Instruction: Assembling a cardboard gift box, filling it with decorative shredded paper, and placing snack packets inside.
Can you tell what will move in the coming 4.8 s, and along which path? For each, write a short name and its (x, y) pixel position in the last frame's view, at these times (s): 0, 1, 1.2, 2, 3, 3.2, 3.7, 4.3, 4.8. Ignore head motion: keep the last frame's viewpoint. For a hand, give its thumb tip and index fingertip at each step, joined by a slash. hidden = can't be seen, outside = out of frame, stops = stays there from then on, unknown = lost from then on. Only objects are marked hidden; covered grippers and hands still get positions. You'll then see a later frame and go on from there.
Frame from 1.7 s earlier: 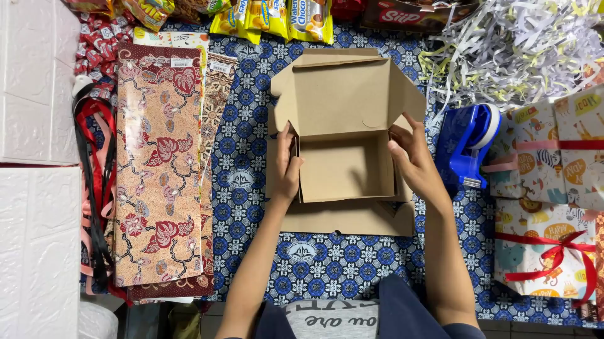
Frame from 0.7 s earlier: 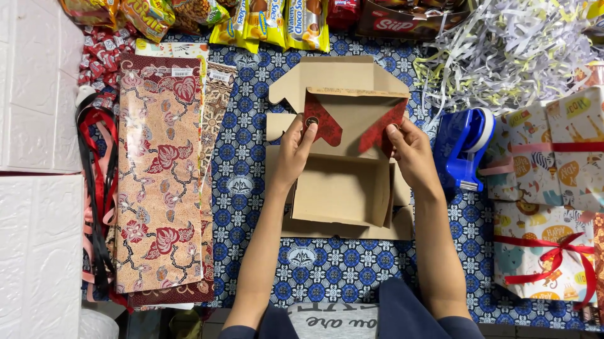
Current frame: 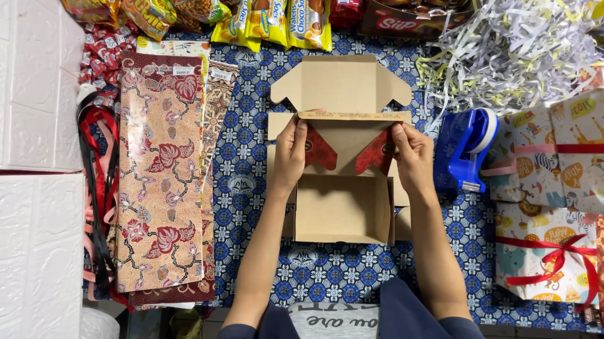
brown cardboard gift box: (346, 177) (353, 148) (348, 142) (352, 125) stops
handful of shredded paper: hidden hidden hidden (530, 49) (564, 35) (464, 118) (333, 160) (336, 161) (342, 161)
left hand: (303, 119)/(321, 112) (312, 122)/(327, 122) (303, 125)/(316, 126) (308, 136)/(312, 125) (301, 135)/(302, 120) (305, 135)/(303, 122) (312, 134)/(310, 121) (305, 137)/(305, 125) (306, 139)/(305, 122)
right hand: (397, 127)/(385, 139) (407, 128)/(395, 130) (392, 126)/(386, 116) (497, 9)/outside (600, 35)/(594, 22) (473, 91)/(474, 71) (351, 170)/(338, 149) (363, 161)/(346, 148) (351, 245)/(334, 220)

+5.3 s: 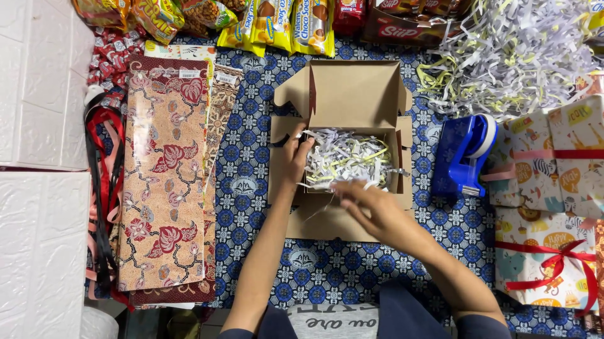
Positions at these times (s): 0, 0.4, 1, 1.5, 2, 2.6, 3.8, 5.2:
right hand: (342, 205)/(331, 194) (358, 150)/(349, 134) (320, 159)/(318, 153) (323, 158)/(315, 150) (317, 190)/(319, 191) (315, 180)/(316, 180) (320, 159)/(313, 150) (383, 149)/(371, 141)

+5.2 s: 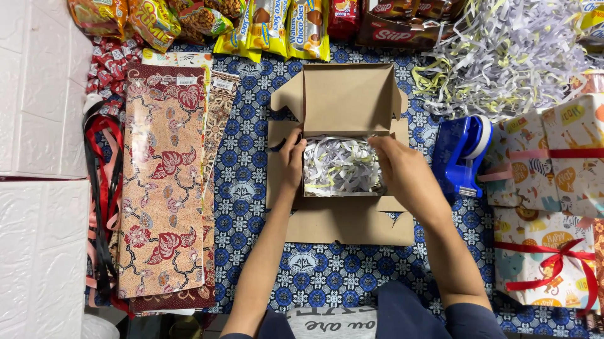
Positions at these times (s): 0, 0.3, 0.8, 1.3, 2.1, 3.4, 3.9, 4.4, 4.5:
right hand: (379, 149)/(367, 142) (365, 159)/(362, 152) (365, 153)/(361, 141) (344, 159)/(337, 149) (357, 166)/(355, 156) (317, 160)/(309, 152) (314, 154)/(309, 150) (314, 168)/(309, 164) (316, 168)/(310, 163)

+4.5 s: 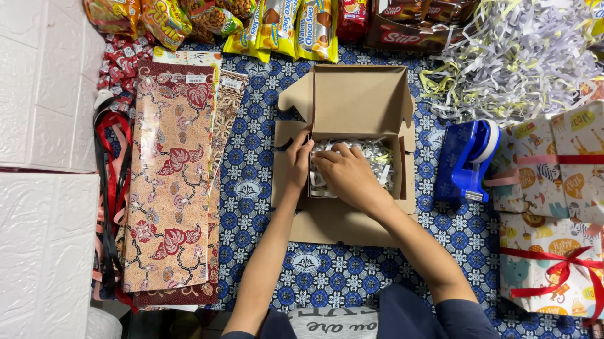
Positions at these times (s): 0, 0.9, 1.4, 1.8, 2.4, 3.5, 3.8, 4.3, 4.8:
right hand: (322, 168)/(317, 163) (340, 172)/(334, 172) (308, 186)/(315, 181) (345, 157)/(346, 163) (353, 182)/(359, 189) (358, 172)/(353, 170) (326, 177)/(326, 176) (321, 180)/(321, 181) (344, 159)/(343, 167)

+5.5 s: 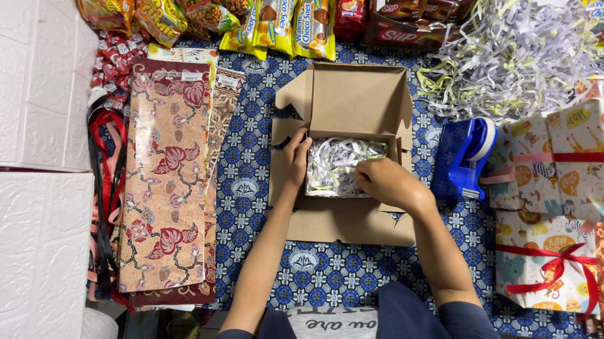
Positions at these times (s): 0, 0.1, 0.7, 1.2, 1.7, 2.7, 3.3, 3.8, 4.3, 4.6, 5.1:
handful of shredded paper: (344, 166) (344, 166) (343, 168) (350, 168) (342, 169) (345, 169) (344, 168) (344, 168) (343, 168) (333, 174) (333, 174)
yellow So Yumie snack packet: (160, 20) (160, 20) (160, 20) (160, 20) (160, 20) (160, 20) (160, 20) (160, 20) (160, 20) (160, 20) outside
left hand: (309, 139)/(314, 127) (310, 139)/(316, 127) (309, 142)/(313, 130) (310, 140)/(314, 128) (309, 142)/(313, 130) (304, 139)/(311, 126) (303, 136)/(311, 119) (304, 135)/(303, 109) (305, 139)/(313, 116) (314, 134)/(314, 125) (297, 127)/(299, 125)
right hand: (361, 178)/(365, 183) (352, 175)/(355, 181) (347, 160)/(349, 154) (324, 170)/(324, 162) (355, 163)/(356, 160) (371, 163)/(372, 160) (354, 166)/(355, 166) (354, 163)/(355, 160) (353, 165)/(352, 162) (300, 130)/(305, 129) (155, 6)/outside

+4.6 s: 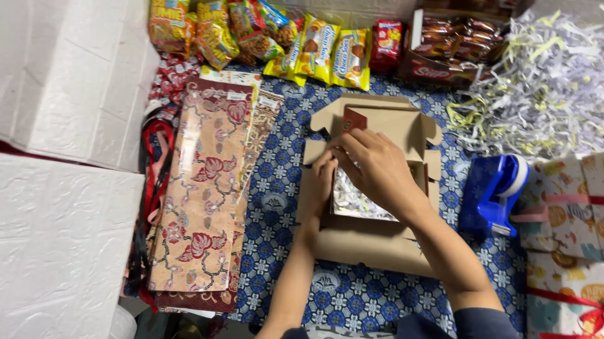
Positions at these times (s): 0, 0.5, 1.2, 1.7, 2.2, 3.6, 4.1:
yellow So Yumie snack packet: (217, 44) (209, 32) (234, 54) (368, 178) (356, 192) stops
left hand: (344, 158)/(343, 150) (329, 150)/(330, 149) (341, 152)/(346, 136) (339, 153)/(342, 134) stops
right hand: (337, 153)/(341, 153) (214, 38)/(221, 12) (242, 54)/(245, 25) (376, 175)/(377, 163) (358, 188)/(360, 165) (353, 211)/(347, 193) (353, 210)/(348, 192)

